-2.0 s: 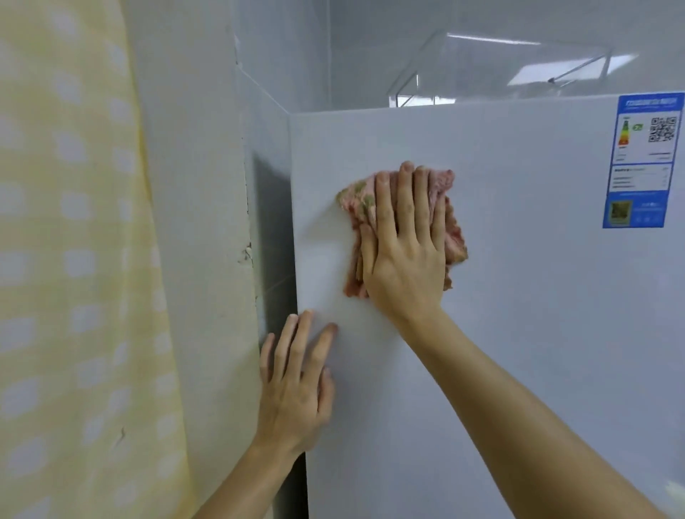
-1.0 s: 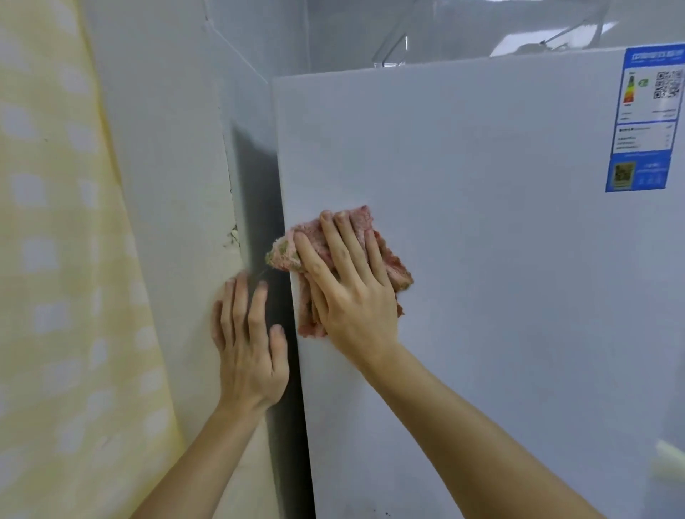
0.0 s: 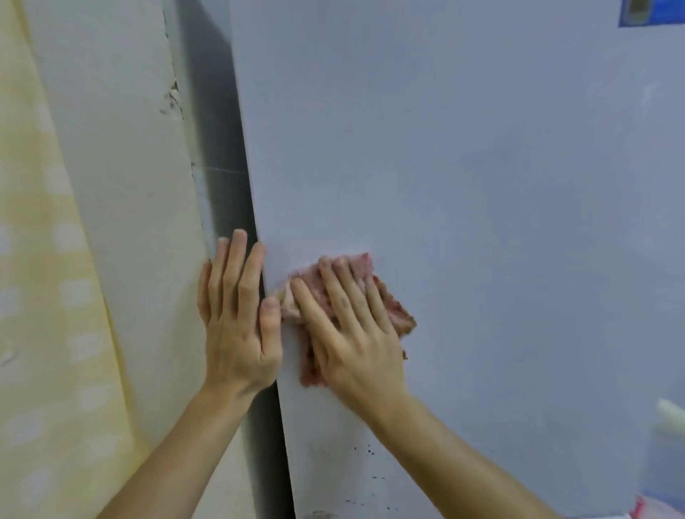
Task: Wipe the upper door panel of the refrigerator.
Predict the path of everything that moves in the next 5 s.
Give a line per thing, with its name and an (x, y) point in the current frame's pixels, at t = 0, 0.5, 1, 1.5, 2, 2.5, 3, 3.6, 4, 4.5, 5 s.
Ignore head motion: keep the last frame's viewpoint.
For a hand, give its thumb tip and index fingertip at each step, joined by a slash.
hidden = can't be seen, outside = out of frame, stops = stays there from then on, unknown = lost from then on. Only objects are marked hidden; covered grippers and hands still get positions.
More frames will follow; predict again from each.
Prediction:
pink floral cloth: (342, 312) (455, 204) (473, 348) (539, 269) (647, 194) (632, 335) (541, 159) (363, 283) (575, 188) (390, 208) (367, 319)
left hand: (265, 290)/(255, 243) (339, 291)/(326, 246) (355, 294)/(344, 246) (379, 293)/(372, 245) (438, 300)/(438, 250) (439, 298)/(438, 251) (374, 268)/(364, 222) (314, 289)/(299, 260) (330, 268)/(314, 236) (295, 271)/(285, 231) (282, 361)/(272, 313)
right hand: (322, 313)/(309, 274) (448, 202)/(453, 152) (445, 346)/(448, 302) (518, 260)/(543, 217) (641, 184)/(665, 146) (623, 332)/(661, 291) (531, 150)/(563, 115) (348, 292)/(343, 243) (574, 179)/(620, 144) (370, 206)/(371, 160) (352, 318)/(352, 277)

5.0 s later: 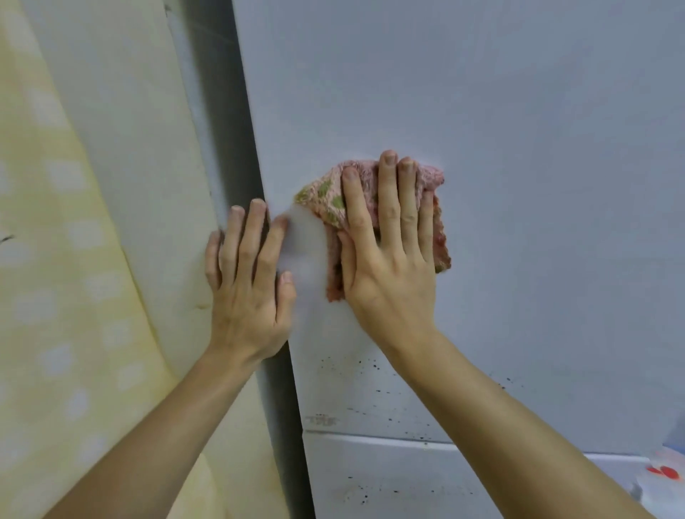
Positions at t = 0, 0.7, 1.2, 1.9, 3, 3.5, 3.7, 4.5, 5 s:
pink floral cloth: (379, 222) (338, 328) (322, 417) (326, 414) (321, 387) (373, 353) (373, 374) (372, 374) (429, 373)
left hand: (283, 267)/(273, 213) (259, 336)/(226, 302) (251, 353)/(231, 315) (254, 370)/(233, 336) (257, 373)/(235, 342) (302, 386)/(290, 350) (315, 384)/(302, 349) (315, 384)/(300, 350) (333, 388)/(316, 352)
right hand: (362, 220)/(364, 170) (309, 332)/(313, 297) (301, 416)/(299, 386) (299, 411)/(306, 385) (298, 382)/(308, 354) (354, 350)/(368, 316) (352, 369)/(372, 340) (349, 371)/(360, 339) (408, 367)/(422, 332)

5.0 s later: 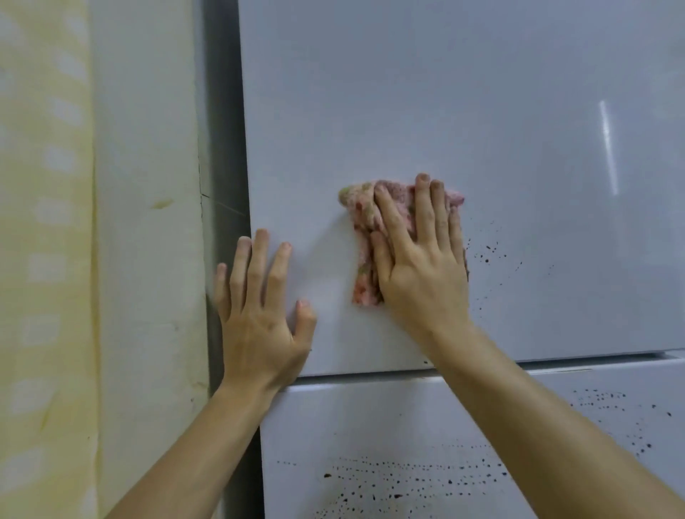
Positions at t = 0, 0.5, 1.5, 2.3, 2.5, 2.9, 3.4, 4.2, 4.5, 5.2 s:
pink floral cloth: (405, 238) (406, 326) (425, 242) (475, 216) (488, 269) (512, 246) (556, 314) (605, 298) (610, 216) (631, 247)
left hand: (300, 296)/(282, 241) (310, 294)/(293, 243) (351, 282)/(339, 230) (352, 280)/(340, 234) (357, 284)/(346, 237) (403, 286)/(391, 241) (428, 284)/(412, 230) (452, 278)/(440, 227) (454, 277)/(440, 230) (435, 282)/(429, 233)
right hand: (381, 226)/(388, 185) (385, 320)/(387, 275) (412, 231)/(414, 185) (464, 208)/(459, 186) (476, 264)/(473, 234) (497, 243)/(497, 201) (530, 311)/(546, 261) (581, 292)/(600, 245) (598, 212)/(615, 169) (630, 238)/(665, 207)

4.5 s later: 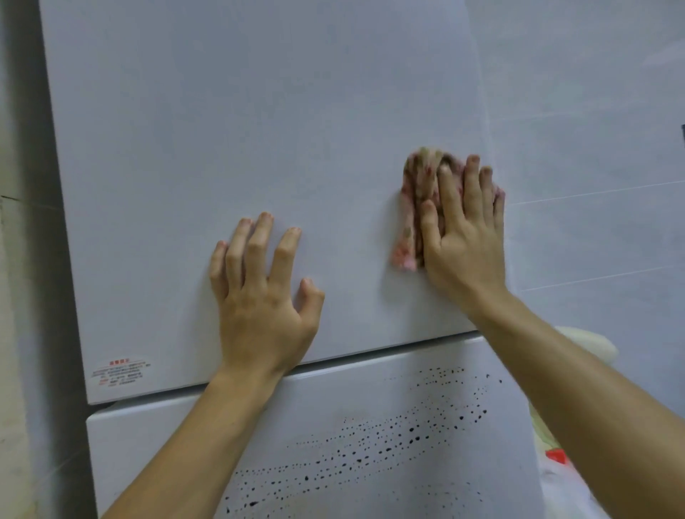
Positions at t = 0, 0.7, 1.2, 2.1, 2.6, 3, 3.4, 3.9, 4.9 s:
pink floral cloth: (445, 207) (465, 235) (318, 261) (244, 269) (404, 255) (257, 274) (411, 269) (192, 292) (306, 182)
left hand: (302, 274)/(286, 227) (278, 280)/(272, 230) (185, 273)/(168, 219) (135, 296)/(115, 241) (148, 290)/(129, 239) (136, 294)/(129, 240) (144, 292)/(133, 242) (117, 298)/(111, 248) (105, 299)/(111, 256)
right hand: (432, 203)/(448, 163) (459, 227)/(491, 197) (284, 258)/(301, 211) (229, 286)/(209, 242) (392, 262)/(412, 209) (250, 282)/(260, 235) (399, 272)/(422, 226) (184, 305)/(202, 251) (298, 188)/(322, 142)

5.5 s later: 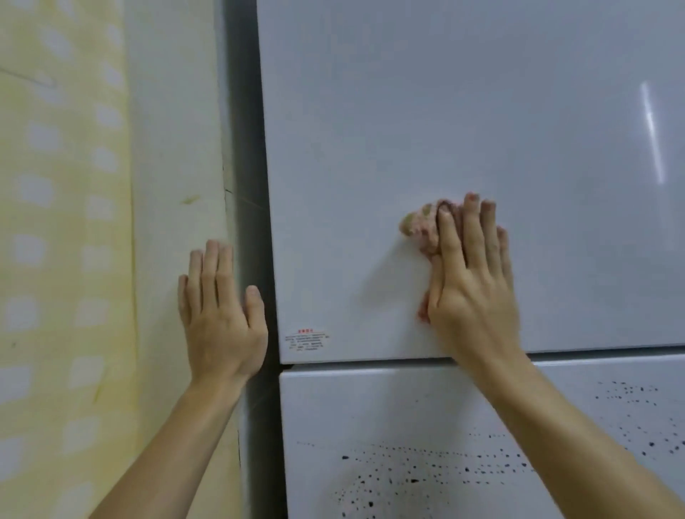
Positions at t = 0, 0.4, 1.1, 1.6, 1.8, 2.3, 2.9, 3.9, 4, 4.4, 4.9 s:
pink floral cloth: (452, 248) (356, 196) (288, 206) (320, 343) (456, 292) (492, 207) (413, 274) (384, 275) (448, 273) outside (428, 195)
left hand: (245, 286)/(220, 244) (228, 289)/(217, 246) (226, 292)/(217, 248) (243, 293)/(234, 251) (280, 287)/(273, 246) (294, 287)/(269, 237) (315, 287)/(297, 241) (321, 284)/(312, 241) (326, 280)/(312, 241) (342, 280)/(313, 245) (342, 278)/(314, 242)
right hand: (447, 260)/(458, 206) (345, 195)/(356, 151) (279, 241)/(278, 164) (341, 364)/(306, 308) (444, 329)/(456, 250) (468, 227)/(492, 171) (421, 283)/(412, 233) (398, 290)/(380, 239) (454, 289)/(446, 232) outside (424, 216)/(434, 157)

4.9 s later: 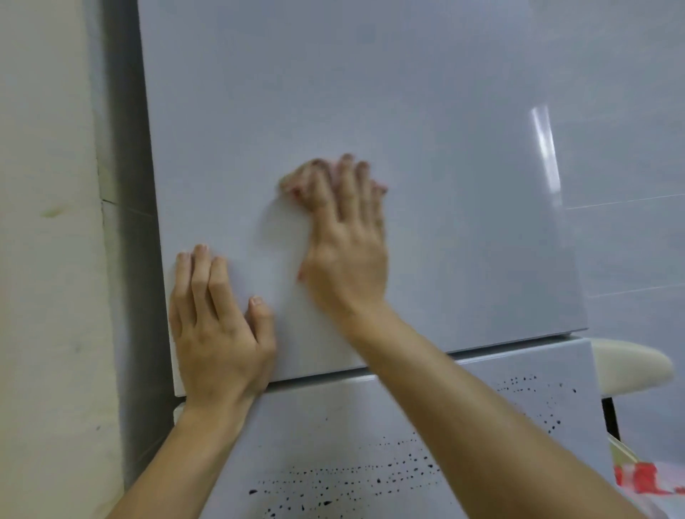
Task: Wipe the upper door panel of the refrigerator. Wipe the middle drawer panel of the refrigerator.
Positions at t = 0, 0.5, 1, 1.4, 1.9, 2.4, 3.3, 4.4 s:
pink floral cloth: (332, 205) (462, 234) (355, 186) (307, 272) (539, 245) (400, 294) (304, 396) outside
left hand: (244, 296)/(212, 257) (229, 284)/(214, 256) (217, 287)/(212, 256) (218, 287)/(208, 257) (224, 289)/(209, 259) (225, 294)/(212, 261) (305, 401)/(318, 373) outside
right hand: (329, 227)/(336, 168) (441, 256)/(458, 200) (352, 200)/(362, 152) (320, 283)/(305, 235) (535, 252)/(568, 221) (408, 304)/(401, 258) (318, 405)/(308, 361) outside/(402, 505)

